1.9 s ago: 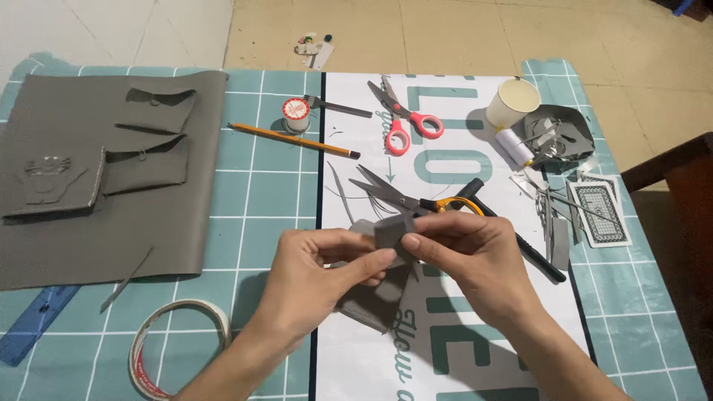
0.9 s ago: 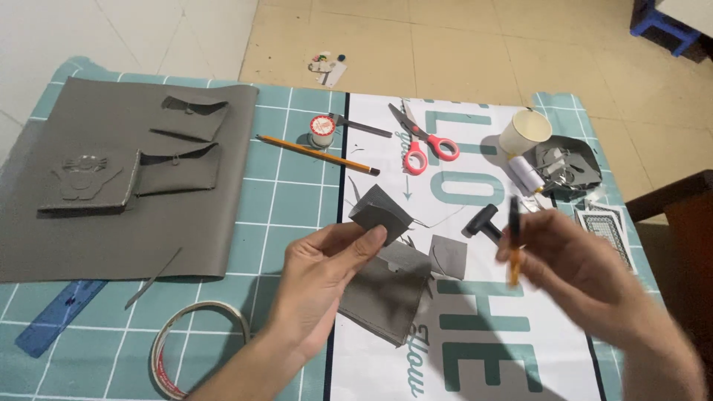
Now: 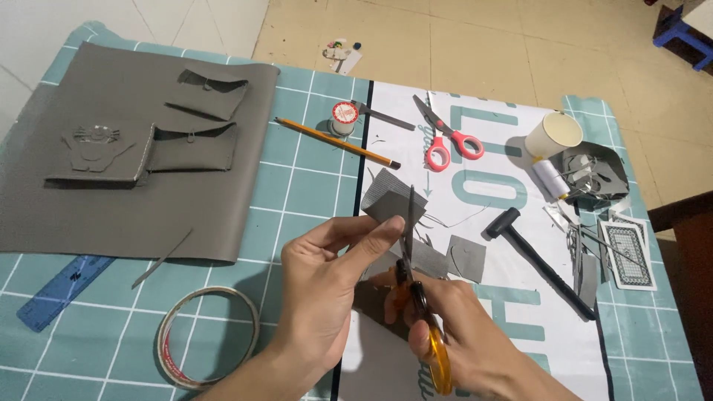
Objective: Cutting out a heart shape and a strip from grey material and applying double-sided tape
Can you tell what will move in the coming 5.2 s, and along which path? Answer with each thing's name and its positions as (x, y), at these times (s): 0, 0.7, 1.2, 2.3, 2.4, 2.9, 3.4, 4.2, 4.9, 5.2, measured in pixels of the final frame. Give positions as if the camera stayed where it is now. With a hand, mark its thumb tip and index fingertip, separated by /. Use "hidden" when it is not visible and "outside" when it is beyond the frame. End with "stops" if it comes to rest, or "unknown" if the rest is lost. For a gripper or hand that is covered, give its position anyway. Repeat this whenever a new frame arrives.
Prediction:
orange-handled scissors: (408, 273) (418, 271) (416, 270) (418, 270) (416, 268) (424, 272) (423, 270) (423, 271) (425, 268) (425, 265)
grey piece with heart outline: (393, 200) (392, 196) (394, 197) (389, 192) (388, 191) (406, 203) (403, 199) (405, 208) (408, 213) (414, 221)
left hand: (398, 225)/(383, 229) (397, 228)/(389, 225) (399, 228)/(388, 228) (385, 216)/(387, 217) (384, 214)/(385, 215) (395, 230)/(391, 222) (386, 218)/(391, 220) (388, 222)/(392, 226) (396, 223)/(398, 235) (400, 229)/(400, 238)
right hand: (414, 318)/(382, 313) (434, 318)/(391, 312) (429, 319)/(382, 305) (429, 312)/(405, 321) (426, 309)/(407, 321) (441, 323)/(403, 319) (433, 320)/(413, 324) (415, 309)/(420, 326) (420, 310)/(427, 329) (426, 298)/(419, 324)

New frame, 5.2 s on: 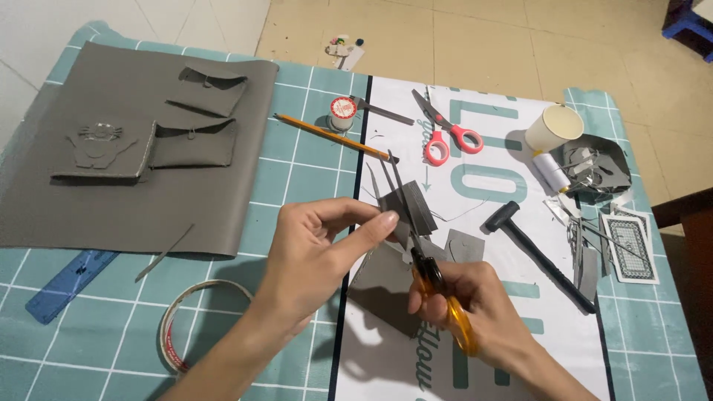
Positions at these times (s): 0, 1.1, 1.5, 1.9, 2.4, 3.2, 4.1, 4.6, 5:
grey piece with heart outline: (407, 211) (407, 214) (408, 222) (409, 217) (405, 224) (408, 218) (391, 220) (384, 219) (374, 227)
left hand: (393, 218)/(394, 227) (391, 213)/(393, 224) (391, 217)/(396, 222) (389, 214)/(393, 223) (388, 222)/(387, 246) (400, 220)/(405, 227) (394, 223)/(394, 224) (387, 224)/(392, 219) (382, 232)/(385, 232)
right hand: (421, 287)/(415, 314) (427, 300)/(417, 312) (437, 308)/(414, 313) (427, 301)/(427, 316) (429, 312)/(425, 321) (441, 307)/(409, 312) (435, 311)/(428, 321) (426, 309)/(431, 323) (440, 325)/(432, 329)

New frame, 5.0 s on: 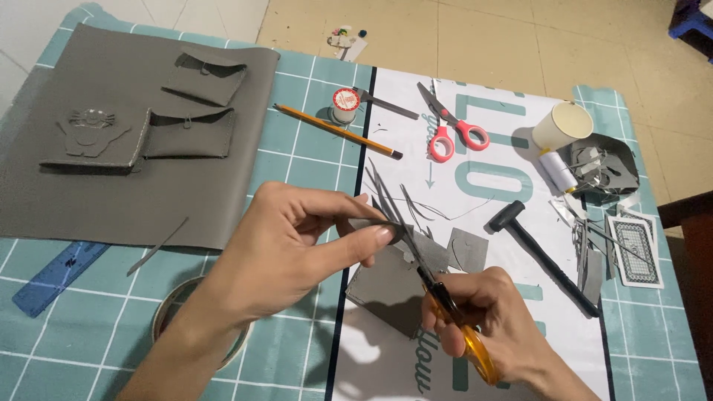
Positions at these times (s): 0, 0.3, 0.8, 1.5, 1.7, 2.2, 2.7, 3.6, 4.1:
orange-handled scissors: (426, 273) (421, 275) (413, 276) (405, 283) (437, 253) (472, 218) (462, 221) stops
grey piece with heart outline: (380, 229) (373, 232) (362, 234) (356, 249) (310, 253) stops
grey heart cutout: hidden hidden hidden hidden (354, 223) (396, 212) (411, 221) (436, 246) (434, 245)
left hand: (388, 234)/(390, 234) (379, 239)/(385, 236) (372, 243)/(374, 245) (356, 251)/(360, 251) (369, 236)/(369, 234) (385, 196)/(391, 237) (404, 227)/(404, 212) (427, 262)/(431, 248) (420, 263)/(420, 225)
right hand: (447, 334)/(436, 334) (433, 335)/(438, 339) (424, 315)/(437, 350) (426, 330)/(441, 355) (439, 294)/(428, 316) (487, 248)/(496, 226) (491, 233)/(499, 218) (441, 266)/(443, 243) (447, 260)/(442, 241)

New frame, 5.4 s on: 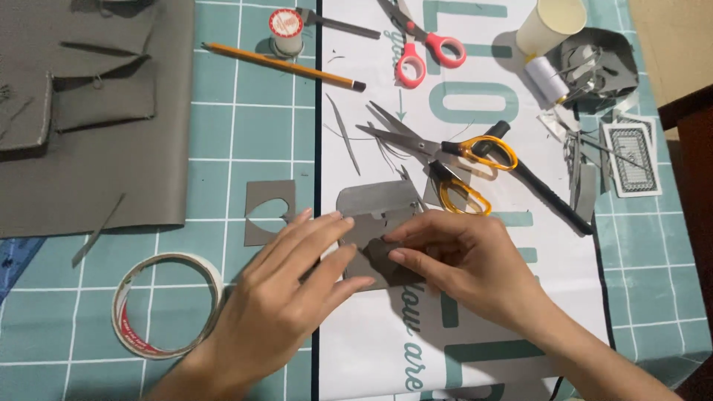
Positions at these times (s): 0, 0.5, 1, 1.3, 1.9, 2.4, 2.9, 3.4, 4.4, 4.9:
grey heart cutout: (382, 255) (383, 254) (386, 254) (385, 254) (389, 257) (419, 214) (397, 200) (400, 217) (397, 234) (443, 206)
left hand: (371, 280)/(348, 256) (374, 270)/(365, 252) (366, 280)/(375, 255) (366, 278)/(373, 257) (357, 272)/(377, 258) (368, 276)/(373, 263) (384, 297)/(380, 264) (385, 294)/(380, 261) (381, 288)/(379, 257) (396, 286)/(372, 244)
right hand: (392, 256)/(387, 246) (396, 288)/(386, 265) (405, 286)/(394, 267) (407, 284)/(393, 268) (399, 292)/(394, 270) (430, 225)/(430, 207) (399, 213)/(394, 188) (417, 208)/(392, 202) (408, 244)/(409, 226) (463, 212)/(468, 194)

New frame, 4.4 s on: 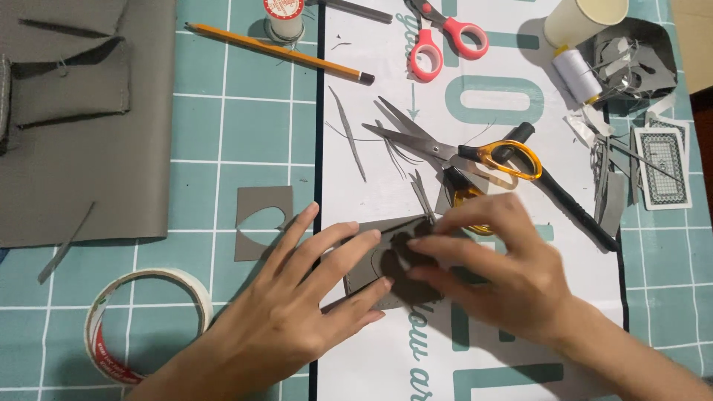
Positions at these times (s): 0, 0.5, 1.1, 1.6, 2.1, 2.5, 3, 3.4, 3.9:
grey heart cutout: (403, 252) (456, 219) (506, 266) (419, 291) (399, 300) (402, 294) (418, 278) (398, 289) (399, 285)
grey pouch with open flap: (390, 263) (393, 250) (399, 216) (396, 257) (394, 264) (398, 269) stops
left hand: (384, 312)/(384, 279) (401, 311)/(377, 266) (361, 299)/(355, 278) (389, 326)/(351, 303) (366, 335)/(364, 311) (378, 364)/(369, 329) (396, 334)/(395, 306) (389, 335)/(396, 301) (401, 337)/(399, 300)
right hand: (416, 262)/(418, 243) (478, 228)/(485, 207) (530, 273)/(521, 247) (436, 286)/(437, 276) (417, 296)/(427, 293) (419, 288)/(432, 286) (434, 281)/(443, 259) (415, 325)/(416, 291) (427, 318)/(417, 285)

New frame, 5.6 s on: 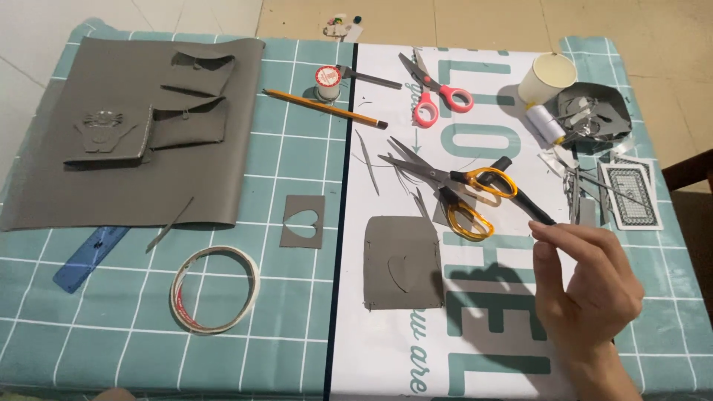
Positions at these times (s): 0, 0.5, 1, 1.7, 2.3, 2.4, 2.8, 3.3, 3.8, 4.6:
orange-handled scissors: (444, 179) (444, 179) (454, 166) (454, 163) (454, 163) (454, 163) (454, 163) (456, 165) (524, 123) (536, 162)
grey piece with heart outline: (303, 222) (303, 222) (303, 222) (324, 223) (351, 200) (351, 200) (351, 200) (351, 200) (351, 200) hidden
small grey square piece: (452, 209) (452, 209) (452, 209) (452, 209) (452, 209) (452, 209) (452, 209) (452, 209) (451, 216) (424, 172)
right hand: (546, 236)/(541, 231) (495, 232)/(501, 203) (507, 219)/(512, 198) (463, 235)/(465, 209) (473, 222)/(474, 216) (471, 219)/(475, 206) (477, 227)/(466, 217) (477, 183)/(484, 163) (525, 164)/(534, 131) (451, 190)/(476, 198)

